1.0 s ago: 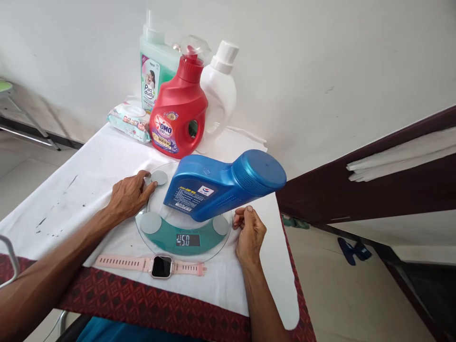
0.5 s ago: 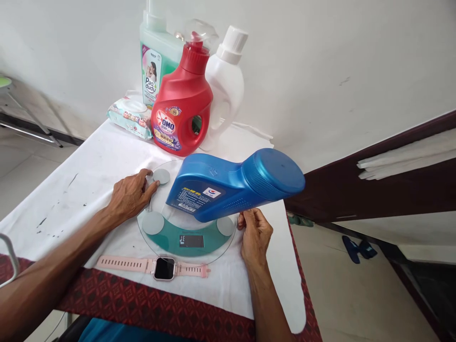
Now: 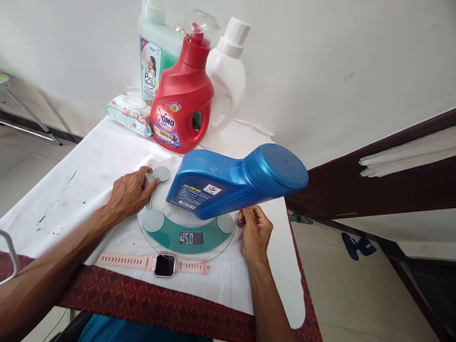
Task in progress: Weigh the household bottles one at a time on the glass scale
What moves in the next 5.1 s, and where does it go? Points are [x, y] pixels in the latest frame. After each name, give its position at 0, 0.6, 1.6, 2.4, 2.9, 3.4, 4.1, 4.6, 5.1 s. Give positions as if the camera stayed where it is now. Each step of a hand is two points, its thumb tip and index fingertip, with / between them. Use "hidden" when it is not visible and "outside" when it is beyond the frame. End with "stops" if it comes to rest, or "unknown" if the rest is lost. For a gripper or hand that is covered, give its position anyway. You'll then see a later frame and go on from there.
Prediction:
blue plastic bottle: [227, 183] [227, 183] [215, 175] [279, 113] [260, 108] [246, 58] stops
red OMO detergent bottle: [182, 99] [182, 99] [182, 99] [182, 99] [182, 99] [182, 100] [217, 67] [235, 173] [243, 172]
right hand: [244, 202]/[240, 214] [252, 208]/[244, 218] [199, 194]/[210, 180] [262, 124]/[286, 123] [251, 120]/[270, 124] [195, 115]/[199, 116] [219, 100]/[240, 115] [240, 197]/[260, 220] [276, 207]/[261, 193]

